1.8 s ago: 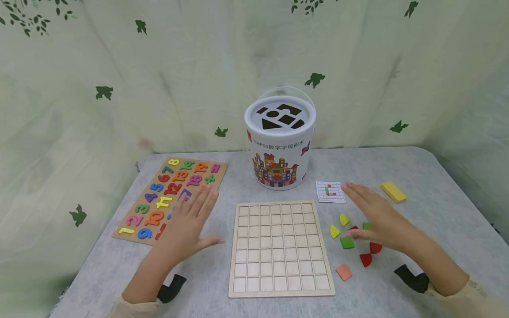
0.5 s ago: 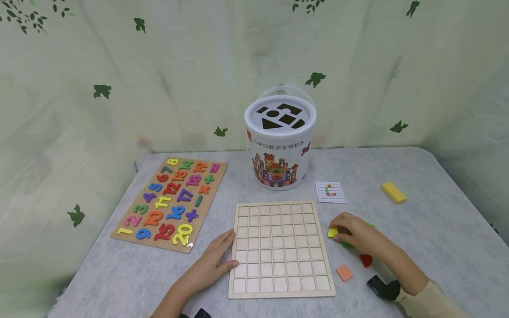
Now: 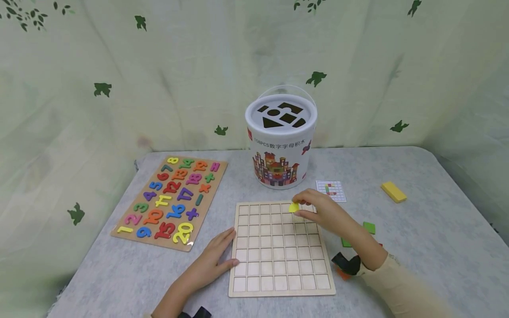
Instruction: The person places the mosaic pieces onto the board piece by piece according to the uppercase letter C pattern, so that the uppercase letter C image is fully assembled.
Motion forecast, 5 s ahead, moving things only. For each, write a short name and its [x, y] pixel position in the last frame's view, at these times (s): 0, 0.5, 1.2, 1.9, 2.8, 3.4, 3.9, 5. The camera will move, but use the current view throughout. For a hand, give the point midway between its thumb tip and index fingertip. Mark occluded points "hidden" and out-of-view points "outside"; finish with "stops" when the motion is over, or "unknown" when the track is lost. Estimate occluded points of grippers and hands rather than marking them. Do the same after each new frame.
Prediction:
yellow quarter-circle tile: [294, 208] [267, 211] [265, 219] stops
red square tile: [355, 231] [355, 231] [355, 231] [355, 231] [355, 231] [351, 230] [311, 208] [278, 218]
right hand: [285, 208] [259, 211] [258, 218] [266, 208] [344, 232] [340, 231] [301, 211] [269, 218]

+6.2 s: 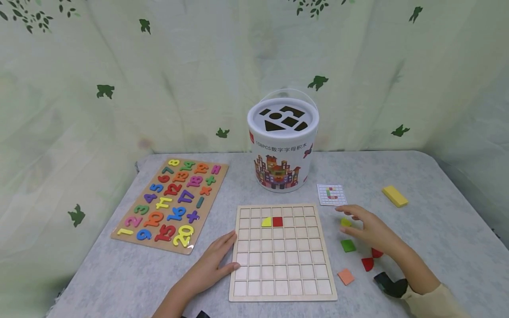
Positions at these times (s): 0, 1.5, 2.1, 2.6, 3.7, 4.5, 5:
yellow quarter-circle tile: [345, 223] [298, 206] [290, 218] [288, 221] stops
green square tile: [371, 233] [371, 233] [371, 233] [371, 233] hidden [368, 229] [322, 213]
right hand: [329, 219] [287, 208] [278, 220] [280, 221] [336, 217] [356, 229] [313, 215]

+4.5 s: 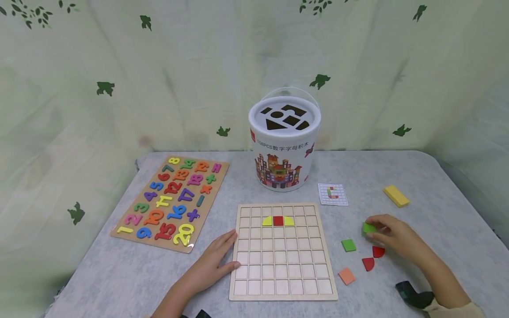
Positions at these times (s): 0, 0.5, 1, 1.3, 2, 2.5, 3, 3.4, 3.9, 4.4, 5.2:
green square tile: [369, 229] [324, 213] [276, 213] [268, 225] [268, 232] stops
green square tile: [348, 246] [348, 246] [348, 246] [348, 246] [348, 246] [348, 246] [348, 246] [348, 246] [348, 244] [315, 233] [272, 245]
right hand: [357, 229] [314, 215] [266, 215] [260, 225] [259, 231] [263, 225] [310, 225] [333, 242] [336, 244] [305, 235] [262, 246]

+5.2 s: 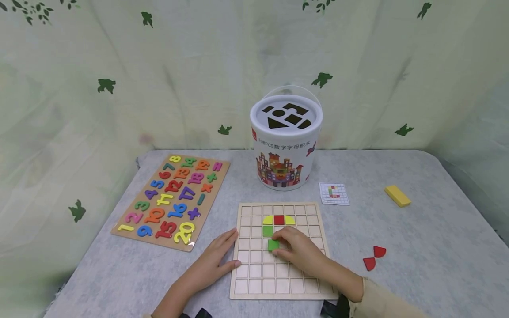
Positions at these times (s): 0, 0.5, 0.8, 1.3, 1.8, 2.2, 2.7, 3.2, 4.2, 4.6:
red quarter-circle tile: [370, 263] [370, 263] [370, 263] [370, 263] [369, 263] [369, 262] [364, 265] [335, 256] [270, 255] [269, 254]
right hand: [263, 245] [261, 243] [260, 244] [274, 242] [332, 244] [355, 261] [356, 267] [327, 260] [261, 257] [261, 256]

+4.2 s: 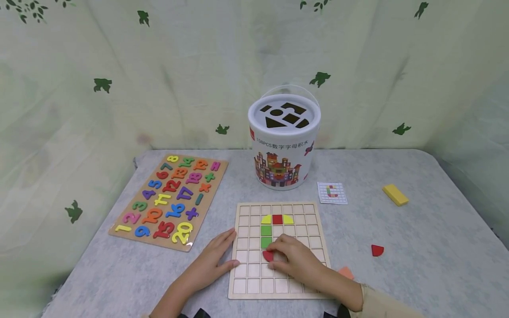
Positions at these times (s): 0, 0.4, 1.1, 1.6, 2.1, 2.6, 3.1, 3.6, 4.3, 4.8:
orange square tile: [346, 272] [346, 272] [346, 272] [346, 272] [345, 274] [321, 259] [287, 257] [282, 255] stops
right hand: [259, 257] [259, 256] [295, 252] [331, 269] [336, 274] [313, 261] [280, 257] [275, 254] [283, 247] [331, 242]

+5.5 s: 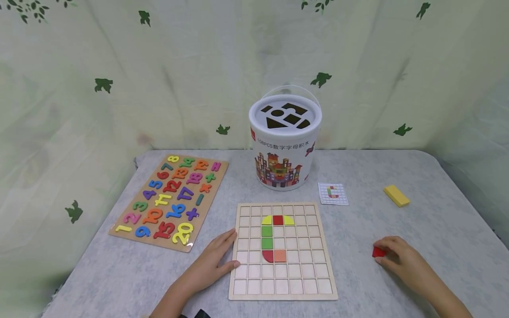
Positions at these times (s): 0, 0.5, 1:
red quarter-circle tile: [379, 252] [356, 250] [308, 257]
right hand: [366, 252] [344, 250] [297, 258]

